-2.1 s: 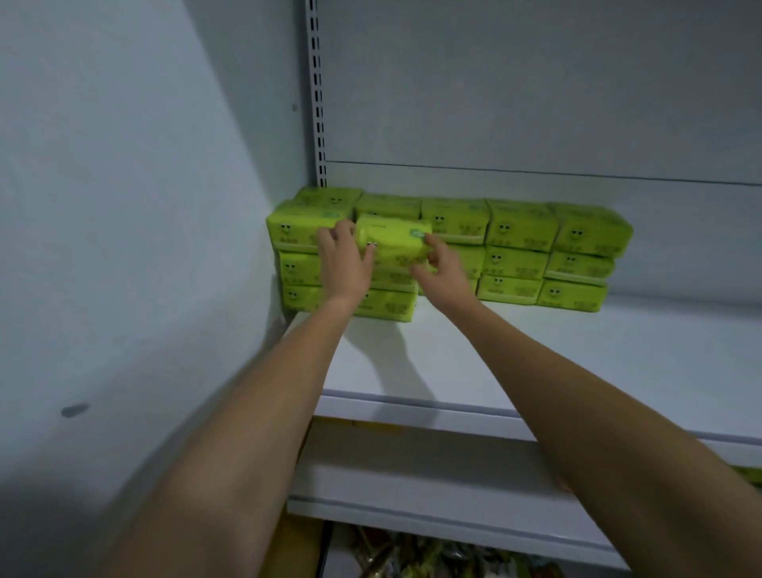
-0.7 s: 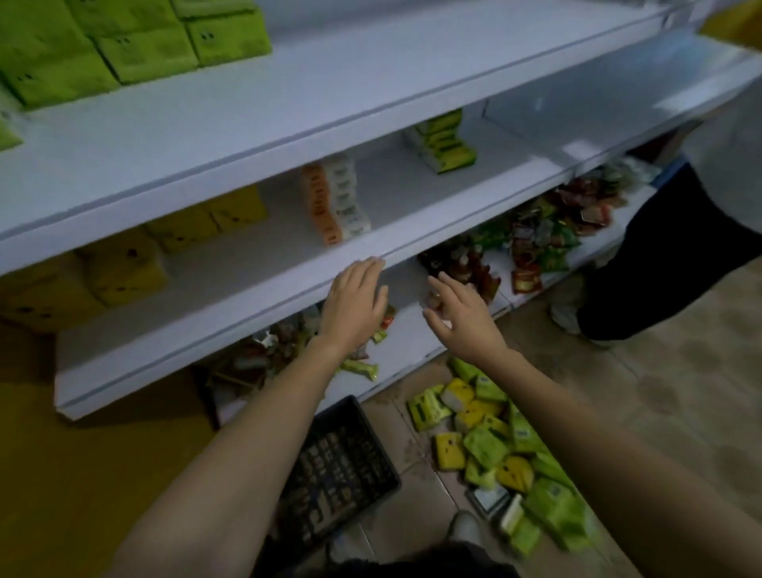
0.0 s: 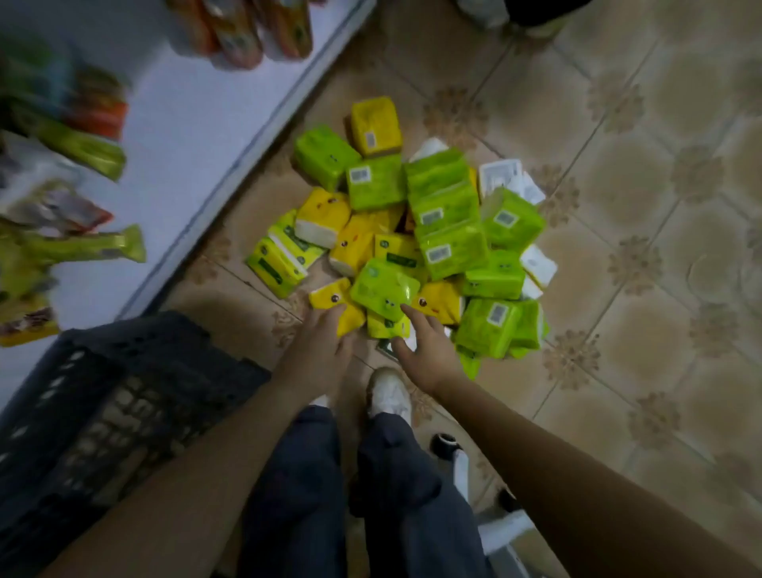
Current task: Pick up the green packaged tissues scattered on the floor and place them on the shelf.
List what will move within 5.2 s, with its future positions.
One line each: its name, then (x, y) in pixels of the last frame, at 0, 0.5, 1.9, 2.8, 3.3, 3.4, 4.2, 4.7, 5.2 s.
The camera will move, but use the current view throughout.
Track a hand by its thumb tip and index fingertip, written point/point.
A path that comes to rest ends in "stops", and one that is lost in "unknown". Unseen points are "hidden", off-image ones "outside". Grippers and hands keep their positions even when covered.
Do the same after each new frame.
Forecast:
green tissue pack: (383, 287) (384, 303) hidden hidden hidden hidden hidden hidden hidden
green tissue pack: (454, 249) (454, 249) (454, 249) (454, 249) (454, 249) (454, 249) (454, 249) (448, 249) (446, 273)
left hand: (346, 332)/(339, 298) (372, 298)/(366, 277) unknown
right hand: (394, 335)/(404, 300) (376, 315)/(402, 290) unknown

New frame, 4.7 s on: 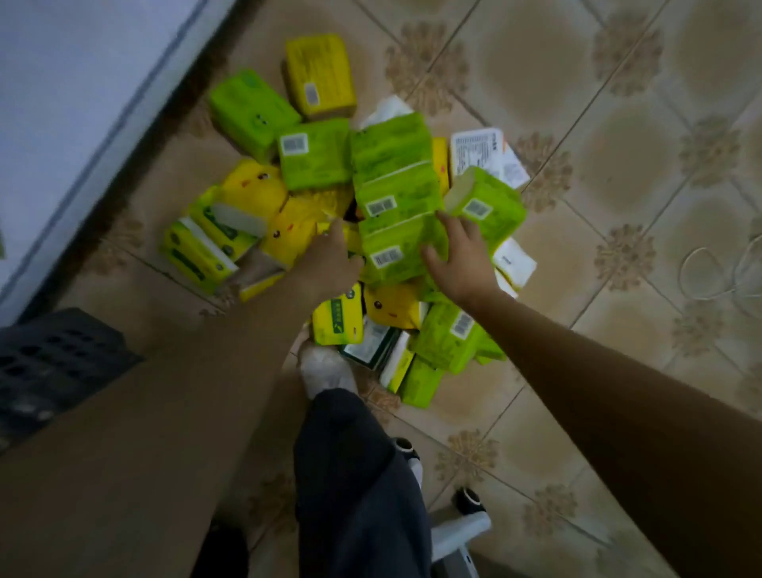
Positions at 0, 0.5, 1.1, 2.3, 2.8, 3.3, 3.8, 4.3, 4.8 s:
green tissue pack: (401, 247) (378, 304) hidden hidden hidden hidden hidden hidden hidden
green tissue pack: (396, 197) (396, 197) (396, 197) (396, 197) (396, 197) (396, 197) (396, 197) (391, 200) (402, 279)
left hand: (358, 253)/(334, 212) (305, 256)/(314, 275) unknown
right hand: (425, 246)/(441, 210) (380, 291)/(403, 246) unknown

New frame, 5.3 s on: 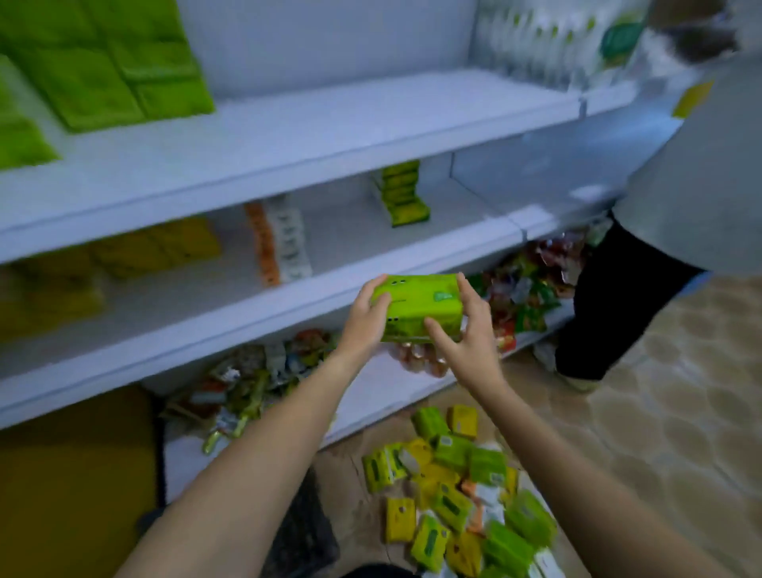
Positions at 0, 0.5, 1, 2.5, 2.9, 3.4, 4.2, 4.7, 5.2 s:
green tissue pack: (419, 306) (52, 134) outside outside stops
green tissue pack: (486, 465) (486, 465) (486, 465) (486, 465) (486, 465) (481, 447) (465, 426) (390, 260) (61, 106)
left hand: (387, 295)/(390, 280) outside outside (271, 246)/(271, 212) (447, 370)/(446, 346) (464, 448)/(460, 431) (458, 415)/(447, 403) (358, 253)/(361, 232) (56, 113)/(44, 90)
right hand: (427, 320)/(453, 279) (29, 154)/(49, 88) outside (303, 285)/(317, 242) (484, 415)/(500, 387) (487, 455)/(499, 443) (469, 425)/(483, 418) (404, 281)/(421, 246) (106, 133)/(112, 90)

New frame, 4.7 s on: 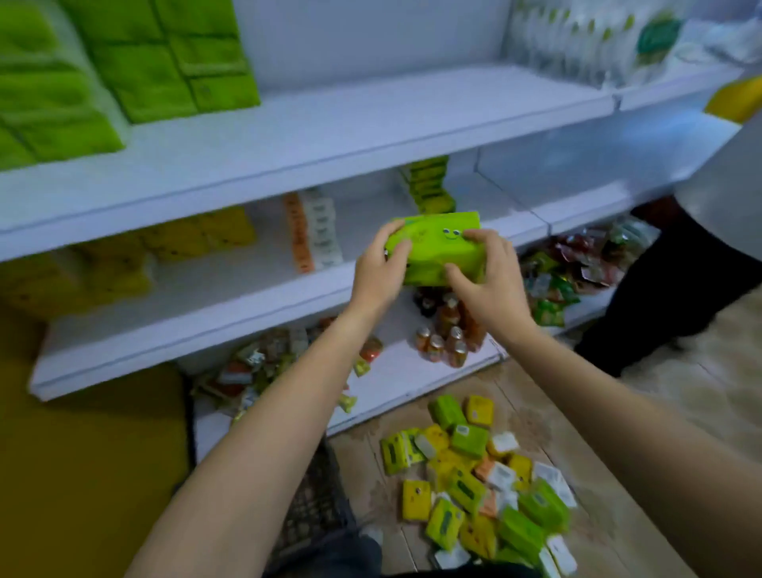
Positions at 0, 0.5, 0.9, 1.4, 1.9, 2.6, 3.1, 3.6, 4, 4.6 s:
green tissue pack: (436, 248) (157, 106) (128, 99) (117, 88) (125, 100) stops
green tissue pack: (522, 532) (522, 532) (522, 532) (522, 532) (522, 532) (522, 532) (514, 513) (496, 506) (499, 433) (374, 156)
left hand: (403, 242)/(405, 222) (142, 109)/(130, 88) (117, 124)/(106, 100) (127, 133)/(117, 118) (223, 128)/(215, 115) (524, 413)/(515, 396) (501, 512)/(497, 494) (487, 490)/(480, 478) (479, 419)/(473, 404) (345, 149)/(335, 127)
right hand: (447, 268)/(462, 236) (183, 127)/(189, 88) (171, 120)/(180, 92) (156, 127)/(171, 98) (254, 170)/(260, 137) (544, 462)/(560, 451) (515, 521)/(534, 517) (497, 508)/(514, 510) (497, 445)/(515, 432) (383, 181)/(400, 144)

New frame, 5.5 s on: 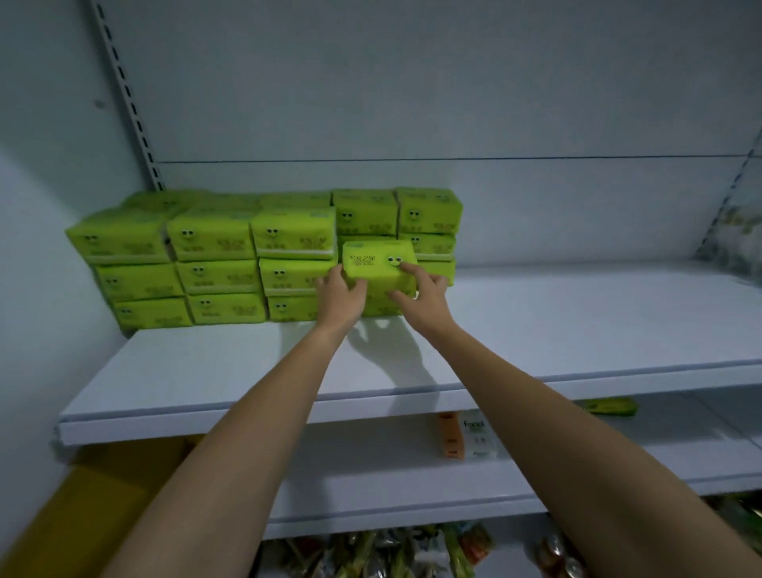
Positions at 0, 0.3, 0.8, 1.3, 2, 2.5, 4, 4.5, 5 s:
green tissue pack: outside outside outside outside outside outside (642, 476) (432, 297) (385, 227)
left hand: (360, 275)/(344, 265) (370, 289)/(357, 275) (453, 336)/(445, 305) outside outside outside (568, 428)/(551, 394) (391, 288)/(381, 276) (362, 238)/(343, 223)
right hand: (394, 293)/(403, 264) (387, 285)/(400, 253) (472, 345)/(485, 312) outside outside outside (661, 489)/(667, 444) (453, 317)/(462, 290) (404, 241)/(410, 217)

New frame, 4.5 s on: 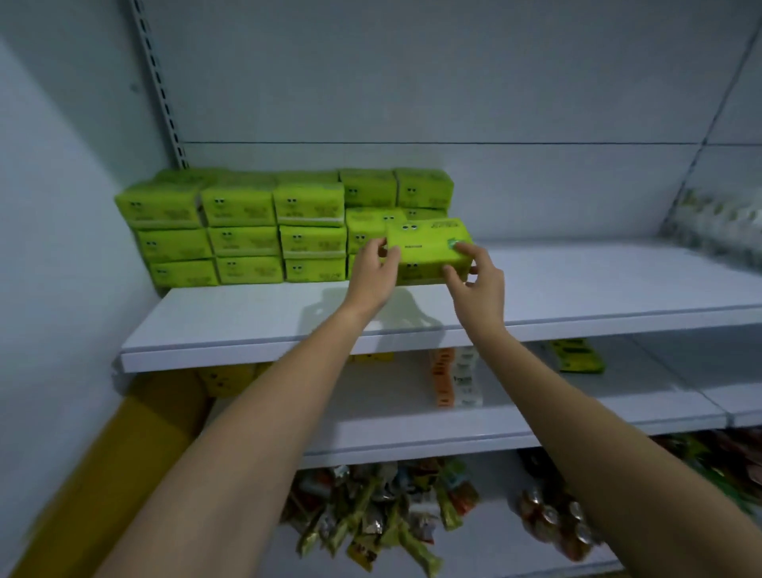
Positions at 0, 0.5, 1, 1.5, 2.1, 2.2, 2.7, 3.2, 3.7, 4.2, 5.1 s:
green tissue pack: (429, 248) (385, 202) (374, 201) stops
green tissue pack: outside outside outside outside outside outside outside outside outside outside (440, 262)
left hand: (395, 244)/(386, 237) (369, 209)/(352, 197) (369, 224)/(361, 210) (429, 321)/(423, 299) outside outside outside outside outside outside (425, 266)/(416, 248)
right hand: (445, 266)/(453, 246) (404, 212)/(408, 192) (395, 222)/(404, 189) (442, 317)/(452, 284) outside outside outside outside outside outside (457, 269)/(456, 250)

